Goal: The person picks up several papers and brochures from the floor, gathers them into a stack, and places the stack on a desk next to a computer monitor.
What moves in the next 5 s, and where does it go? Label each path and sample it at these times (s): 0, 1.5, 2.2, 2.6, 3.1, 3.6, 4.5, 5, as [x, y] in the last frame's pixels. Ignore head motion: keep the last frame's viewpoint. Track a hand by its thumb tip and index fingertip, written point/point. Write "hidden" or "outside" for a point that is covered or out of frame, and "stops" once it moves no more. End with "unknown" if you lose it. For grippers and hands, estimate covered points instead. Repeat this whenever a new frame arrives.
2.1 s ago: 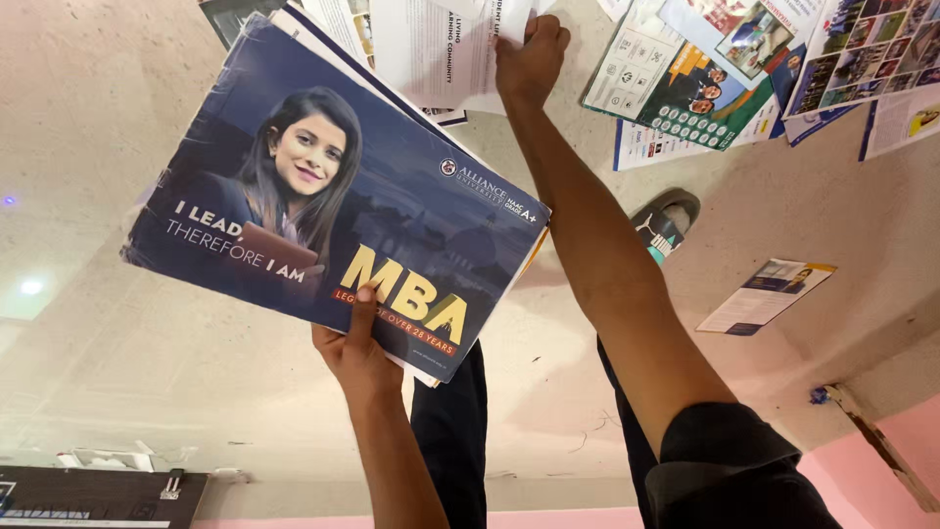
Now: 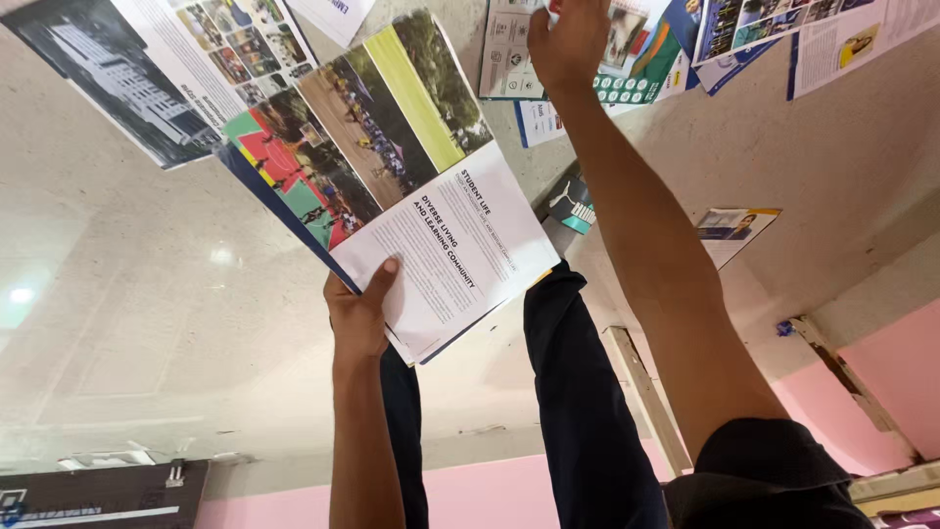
stack of brochures: [385, 198] [363, 204] [352, 202] [362, 197] [370, 207] [344, 229] [370, 235] [369, 222]
white and red flyer with team portraits: [617, 29] [369, 218] [356, 214] [368, 209] [377, 217] [304, 227] hidden hidden
green ASM brochure: [617, 66] [617, 66] [591, 66] [600, 74] [597, 61] [455, 197] [377, 235] [377, 226]
Our Recruiters logo sheet: [566, 121] [566, 121] [566, 121] [566, 121] [566, 121] [566, 121] [566, 121] [582, 74]
left hand: [392, 258]/[378, 235] [369, 271]/[356, 247] [358, 277]/[348, 254] [363, 274]/[353, 251] [368, 274]/[360, 255] [363, 281]/[360, 263] [371, 296]/[367, 286] [367, 295]/[360, 282]
right hand: outside [572, 102]/[560, 117] [568, 79]/[554, 99] [599, 110]/[589, 113] [583, 126]/[577, 123] [531, 233]/[527, 231] [528, 161]/[527, 159] [555, 106]/[565, 119]

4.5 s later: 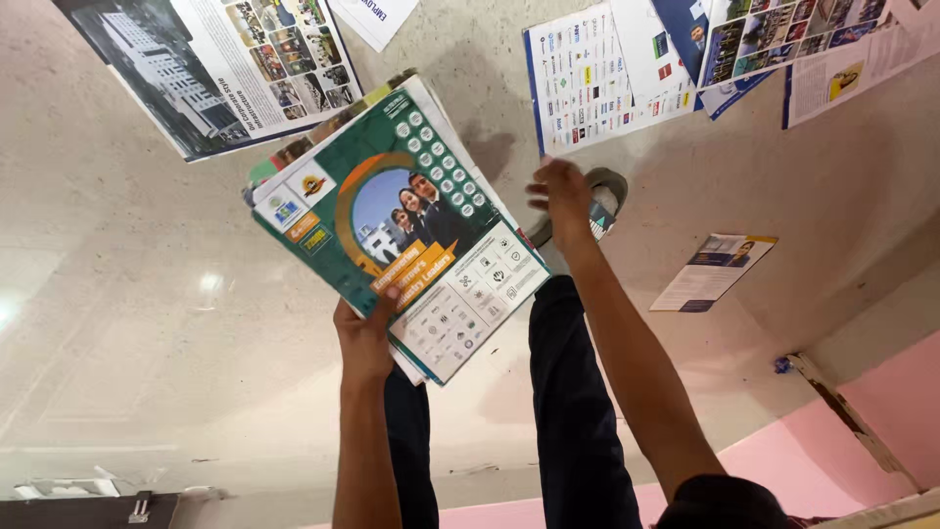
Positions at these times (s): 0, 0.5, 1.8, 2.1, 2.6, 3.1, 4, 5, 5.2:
stack of brochures: [397, 228] [397, 213] [381, 215] [382, 243] [523, 248] [846, 343] outside outside outside
green ASM brochure: [401, 231] [404, 219] [384, 217] [342, 207] hidden hidden hidden hidden hidden
Our Recruiters logo sheet: [595, 81] [598, 91] [595, 118] [495, 190] [568, 273] outside hidden hidden outside
left hand: [395, 288]/[390, 279] [391, 285]/[384, 274] [383, 286]/[377, 277] [400, 283]/[395, 280] [495, 323]/[485, 287] [758, 369]/[710, 293] outside outside outside
right hand: [547, 168]/[545, 169] [570, 124]/[579, 137] [589, 201]/[583, 178] [585, 258]/[572, 208] [645, 307]/[716, 224] outside unknown

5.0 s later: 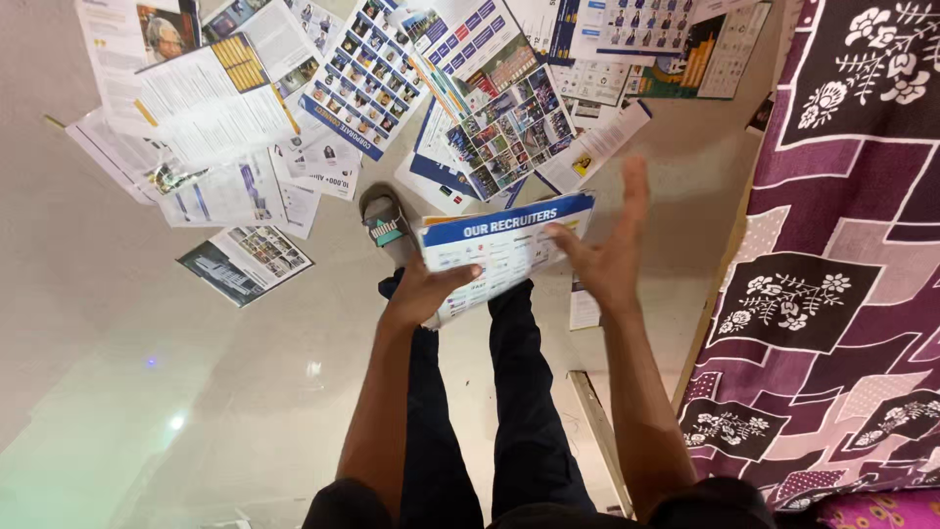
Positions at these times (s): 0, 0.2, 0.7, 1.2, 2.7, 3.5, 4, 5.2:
stack of brochures: [499, 253] [486, 258] [452, 253] [420, 221] [445, 185] [391, 191] [388, 174] [428, 170]
Our Recruiters logo sheet: [502, 257] [486, 261] [452, 253] [420, 221] [416, 137] [360, 139] [362, 119] hidden
photo collage sheet: [510, 132] [510, 132] [510, 132] [511, 129] [476, 191] [392, 206] [389, 193] [430, 256]
Global MBA UK flyer: [470, 47] [470, 47] [470, 47] [470, 47] [470, 47] [470, 47] [504, 115] [440, 164]
left hand: [477, 275]/[473, 242] [450, 249]/[444, 214] [409, 262]/[406, 240] [414, 256]/[405, 241] [437, 217]/[433, 206] [389, 222]/[385, 215] [387, 207]/[382, 199] [425, 192]/[420, 176]
right hand: [543, 230]/[620, 162] [545, 293]/[541, 263] [524, 283]/[518, 264] [508, 174]/[508, 160] [510, 181]/[513, 165] [510, 114]/[527, 97] [524, 88]/[535, 88] [501, 198]/[503, 185]

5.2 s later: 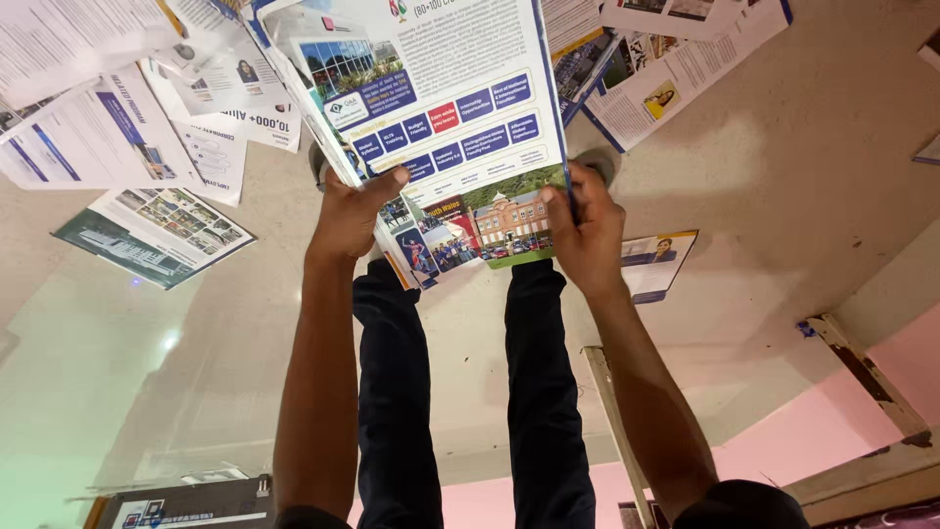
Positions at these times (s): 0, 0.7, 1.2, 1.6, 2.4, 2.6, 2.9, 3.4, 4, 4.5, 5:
stack of brochures: [411, 132] [418, 134] [362, 121] [371, 126] [411, 137] [427, 138] [405, 151] [399, 152] [384, 130] [404, 108] [393, 110]
photo collage sheet: [419, 253] [402, 247] [349, 239] [354, 229] hidden hidden hidden hidden hidden hidden hidden
Global MBA UK flyer: [433, 118] [437, 117] [364, 105] [364, 104] [330, 68] hidden hidden hidden hidden hidden hidden
orange and teal PGDM flyer: hidden hidden outside outside [464, 126] [433, 143] [413, 159] [405, 157] [391, 136] [372, 72] [291, 55]
PGDM Business Analytics flyer: hidden outside outside outside outside outside outside outside outside [521, 76] [413, 101]
left hand: [406, 175]/[396, 141] [395, 168]/[384, 128] [338, 168]/[336, 145] [343, 168]/[341, 149] [387, 169]/[384, 145] [396, 175]/[391, 145] [372, 172]/[371, 148] [367, 175]/[367, 157] [359, 161]/[357, 140] [402, 141]/[395, 117] [378, 157]/[364, 124]
right hand: [547, 191]/[551, 165] [507, 183]/[512, 156] [516, 18]/[533, 20] outside [535, 203]/[536, 167] [511, 210]/[516, 165] [538, 157]/[546, 138] [540, 46]/[560, 67] [554, 122]/[550, 108] [479, 208]/[476, 204] [436, 258]/[447, 267]

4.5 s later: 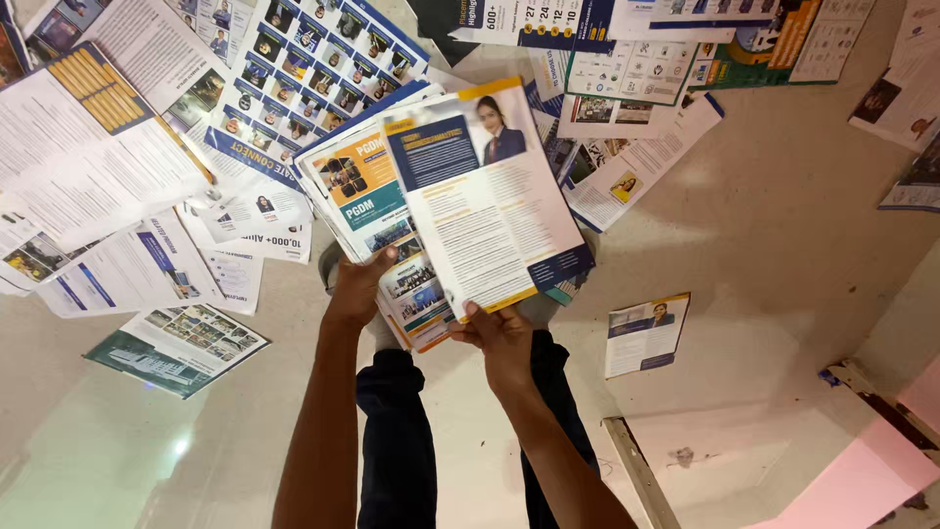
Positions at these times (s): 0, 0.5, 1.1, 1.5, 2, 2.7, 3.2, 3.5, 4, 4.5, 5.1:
stack of brochures: [397, 220] [388, 223] [336, 249] [342, 260] [321, 360] hidden hidden hidden hidden hidden hidden
orange and teal PGDM flyer: [367, 198] [299, 194] [251, 244] [248, 259] hidden hidden hidden hidden hidden hidden hidden
PGDM Business Analytics flyer: [488, 198] [402, 219] [348, 249] [353, 262] [311, 391] hidden hidden hidden hidden hidden hidden
MBA-MDP flyer with blue circle diagram: [513, 171] [513, 171] [483, 154] [495, 166] [535, 485] hidden hidden hidden hidden hidden hidden
left hand: [396, 249]/[390, 227] [376, 265]/[363, 237] [327, 290]/[316, 265] [331, 307]/[319, 280] [305, 424]/[294, 383] unknown
right hand: [468, 302]/[465, 298] [435, 348]/[447, 354] [526, 187]/[555, 197] [536, 226]/[536, 229] [558, 413]/[553, 401] outside unknown

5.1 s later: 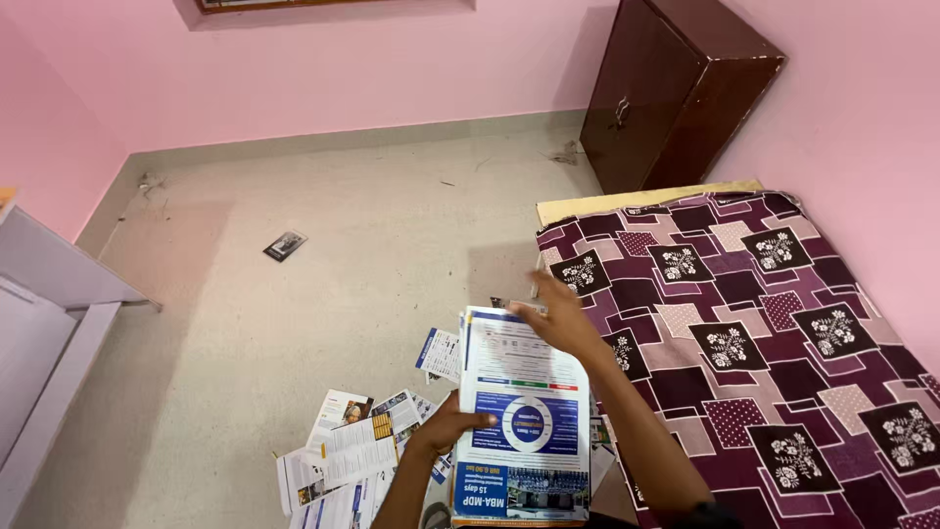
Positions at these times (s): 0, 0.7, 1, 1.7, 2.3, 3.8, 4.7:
stack of brochures: [523, 416] [483, 425] [457, 462] outside outside outside outside
MBA-MDP flyer with blue circle diagram: [526, 417] [486, 426] [457, 462] outside outside outside outside
left hand: [493, 421]/[494, 392] [447, 432]/[450, 405] [422, 463]/[424, 438] outside outside outside outside
right hand: [516, 311]/[533, 278] [527, 363]/[546, 347] [486, 440]/[491, 419] outside/[431, 527] outside outside outside

